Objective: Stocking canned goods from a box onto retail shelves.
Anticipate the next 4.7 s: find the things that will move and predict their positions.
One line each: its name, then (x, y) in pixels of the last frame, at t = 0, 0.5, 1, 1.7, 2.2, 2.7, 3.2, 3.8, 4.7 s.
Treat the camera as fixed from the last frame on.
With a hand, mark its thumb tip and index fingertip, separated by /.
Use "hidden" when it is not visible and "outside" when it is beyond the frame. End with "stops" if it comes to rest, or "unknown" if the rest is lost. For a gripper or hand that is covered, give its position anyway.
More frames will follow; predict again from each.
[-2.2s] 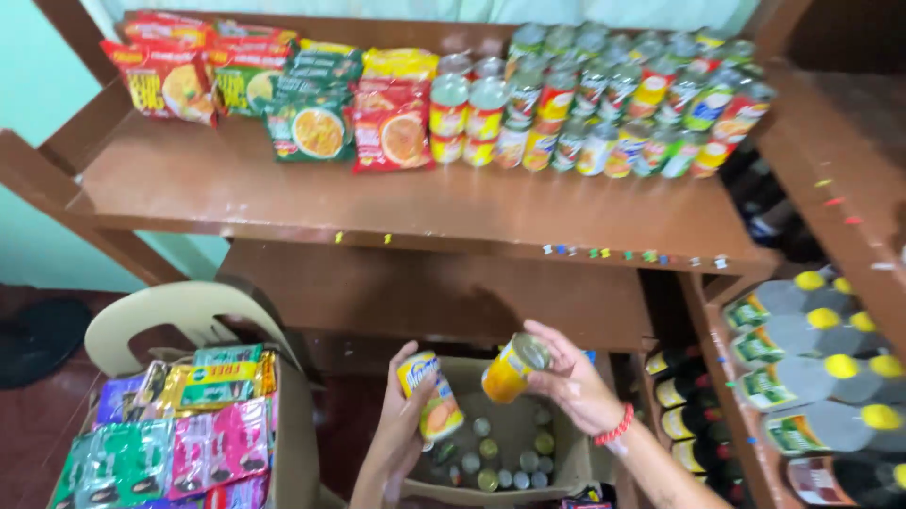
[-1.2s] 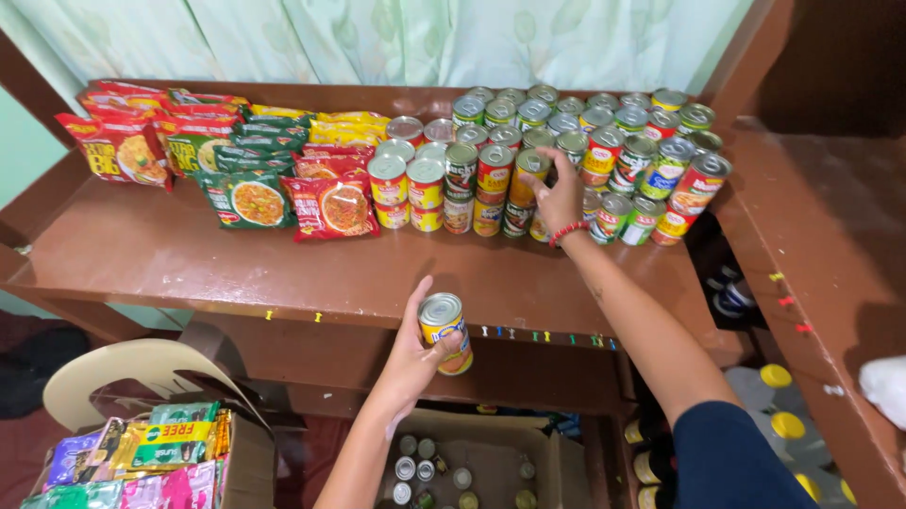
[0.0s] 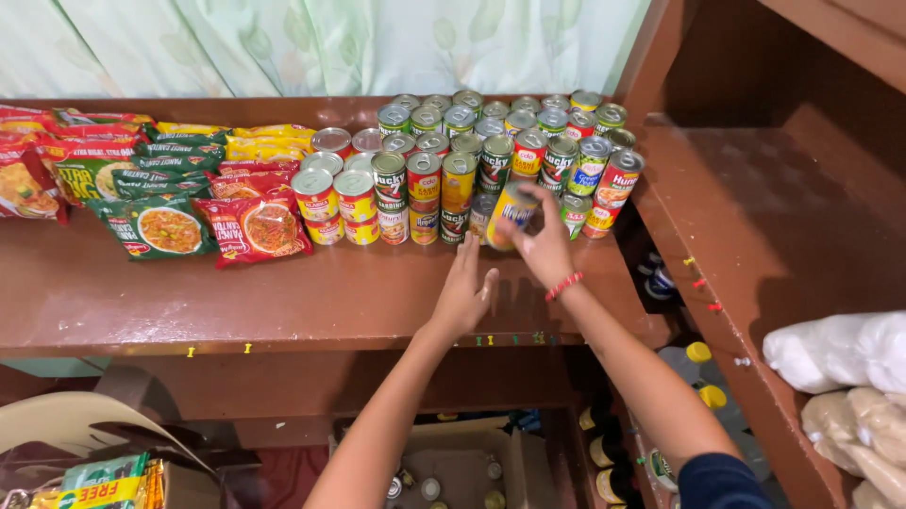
yellow and blue Argentina meat loaf can: (511, 216) (493, 183) stops
green 555 sardines can: hidden hidden hidden hidden hidden hidden hidden outside (436, 504)
left hand: (496, 269)/(471, 232) (464, 262)/(467, 224) (467, 264)/(473, 229) (464, 275)/(476, 241) (397, 440)/(417, 420) outside outside outside outside/(398, 504)
right hand: (497, 223)/(518, 188) (479, 195)/(498, 158) (484, 207)/(506, 163) (490, 240)/(514, 191) (477, 392)/(472, 387) outside outside outside outside/(443, 489)

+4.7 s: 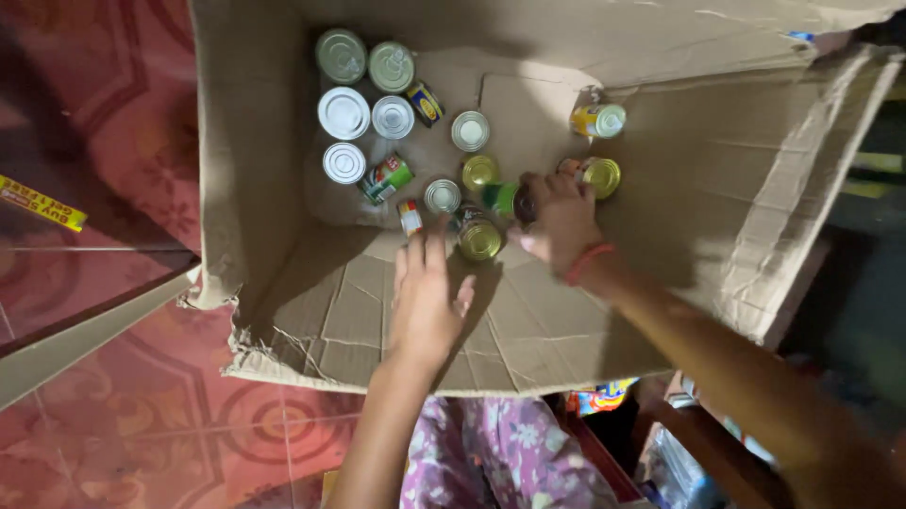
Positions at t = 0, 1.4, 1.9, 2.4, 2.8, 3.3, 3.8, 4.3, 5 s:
green 555 sardines can: (507, 199) (441, 275) hidden hidden hidden hidden hidden hidden hidden
left hand: (467, 282)/(441, 213) (476, 309)/(409, 266) unknown
right hand: (517, 233)/(529, 173) (546, 277)/(560, 217) unknown

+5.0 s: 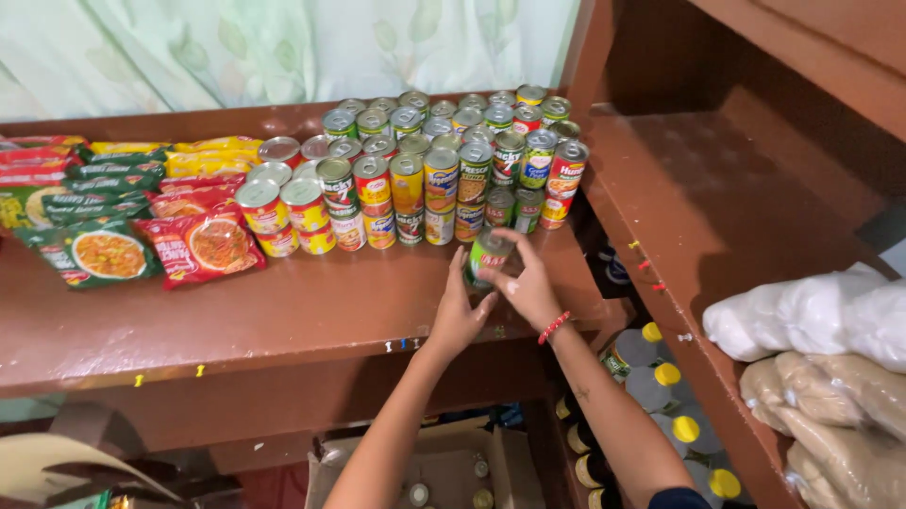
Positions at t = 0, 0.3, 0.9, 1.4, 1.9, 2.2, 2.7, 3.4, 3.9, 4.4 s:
green 555 sardines can: (487, 260) (522, 189) (506, 171) (504, 179) (498, 183) hidden hidden hidden hidden hidden
tall can with gold lid: (478, 496) (478, 496) (478, 496) (478, 496) (478, 496) (478, 496) (478, 496) (478, 496) (470, 492) (441, 506)
left hand: (491, 296)/(461, 248) (510, 290)/(486, 243) (496, 283)/(468, 232) (491, 287)/(464, 236) (477, 339)/(472, 290) (400, 464)/(412, 437) outside outside outside outside
right hand: (478, 274)/(491, 236) (508, 200)/(529, 168) (498, 196)/(507, 155) (498, 206)/(509, 156) (520, 301)/(532, 282) (471, 408)/(474, 396) outside outside/(477, 506) (475, 507)/(463, 489) outside/(434, 503)

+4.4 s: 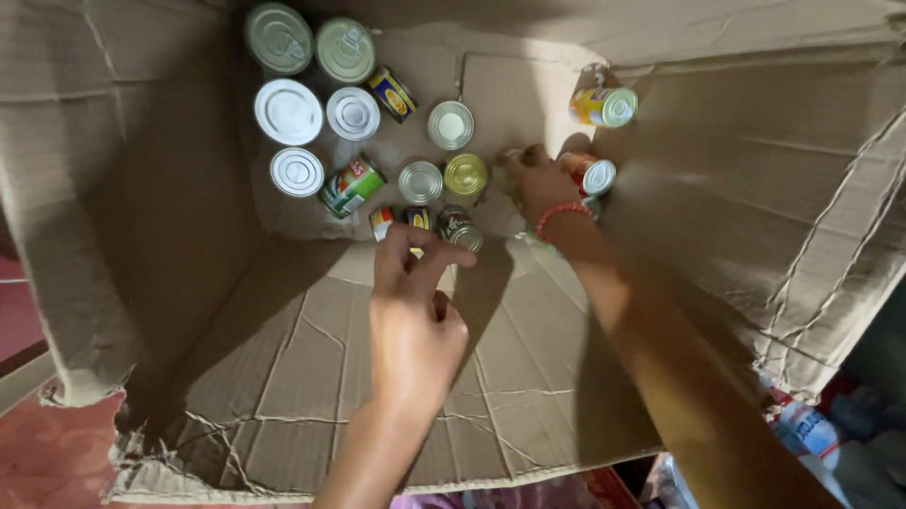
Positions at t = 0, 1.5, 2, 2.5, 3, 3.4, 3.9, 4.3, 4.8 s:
yellow Argentina can with pull tab: (604, 106) (454, 270) (454, 272) (453, 259) (449, 269) (449, 272) (440, 273) (402, 366) outside
white Century tuna can: hidden hidden hidden hidden hidden hidden (516, 257) outside hidden
orange-labeled can with ridged silver lid: hidden (544, 210) (503, 171) (497, 190) (497, 190) (497, 190) (497, 190) (497, 190) hidden
left hand: (430, 303)/(465, 258) (469, 308)/(437, 243) (469, 310)/(438, 241) (473, 307)/(432, 242) (476, 330)/(436, 270) (477, 332)/(434, 273) (488, 361)/(434, 298) outside unknown
right hand: (521, 197)/(498, 161) (564, 255)/(538, 218) (510, 214)/(484, 184) (561, 219)/(557, 194) (552, 213)/(550, 211) (510, 259)/(499, 239) (532, 254)/(507, 240) outside unknown

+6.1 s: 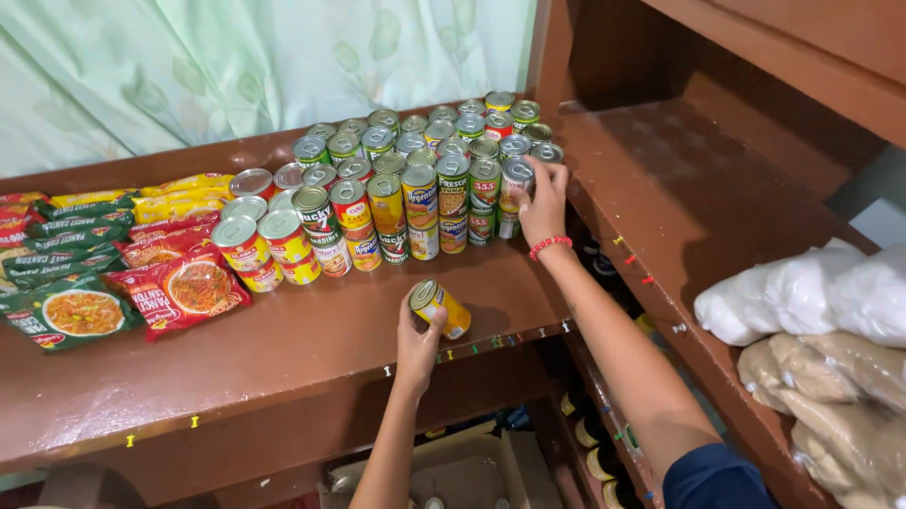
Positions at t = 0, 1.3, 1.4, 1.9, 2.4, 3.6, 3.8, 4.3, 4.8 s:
yellow Argentina can with pull tab: (440, 310) (439, 307) (440, 310) (439, 308) (446, 305) (542, 229) stops
left hand: (444, 307)/(428, 285) (448, 308)/(426, 284) (448, 308)/(427, 284) (449, 310)/(429, 286) (455, 317)/(435, 289) (446, 317)/(433, 283) (445, 316)/(433, 283) (446, 316)/(438, 285) (407, 451)/(411, 431)
right hand: (517, 191)/(527, 159) (517, 209)/(519, 173) (519, 210)/(521, 176) (519, 210)/(518, 173) (509, 224)/(515, 195) (532, 241)/(555, 219) (532, 236)/(557, 212) (524, 282)/(539, 253) (447, 437)/(438, 435)

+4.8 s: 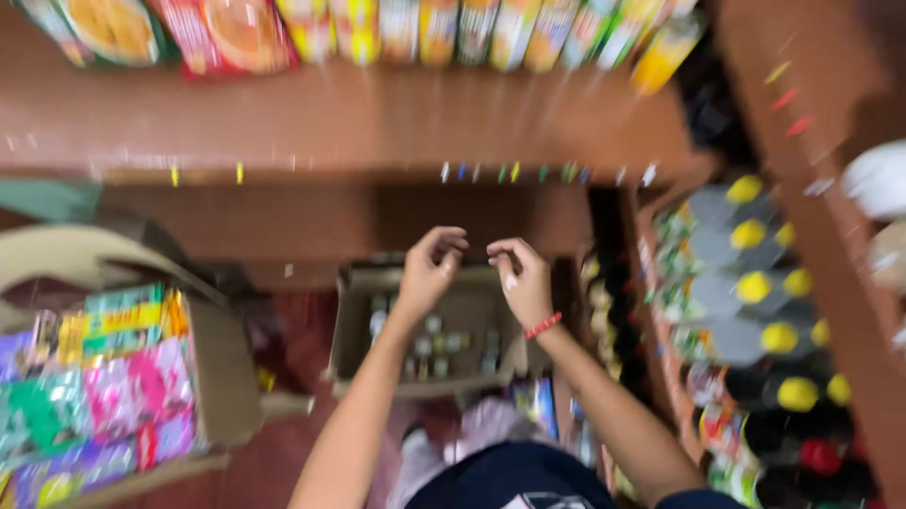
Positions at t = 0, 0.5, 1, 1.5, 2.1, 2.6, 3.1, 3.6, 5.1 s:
red Hunt's pork and beans can: hidden (490, 333) (490, 333) (490, 333) (470, 327) (426, 345) (422, 350) (425, 346) (348, 332)
red and yellow can: hidden (493, 350) (493, 350) (493, 350) (493, 350) (493, 350) (489, 343) (487, 345) (421, 344)
left hand: (457, 257)/(465, 239) (374, 392)/(383, 377) (410, 367)/(413, 365) (423, 353)/(427, 343) (430, 353)/(428, 338) (434, 350)/(429, 349) (428, 351)/(424, 355) (428, 346)/(428, 352) (321, 320)/(362, 314)
right hand: (501, 253)/(492, 249) (476, 370)/(469, 367) (500, 363)/(496, 355) (492, 354)/(495, 334) (468, 336)/(474, 321) (480, 351)/(489, 347) (483, 347)/(486, 338) (484, 354)/(488, 332) (425, 337)/(409, 293)

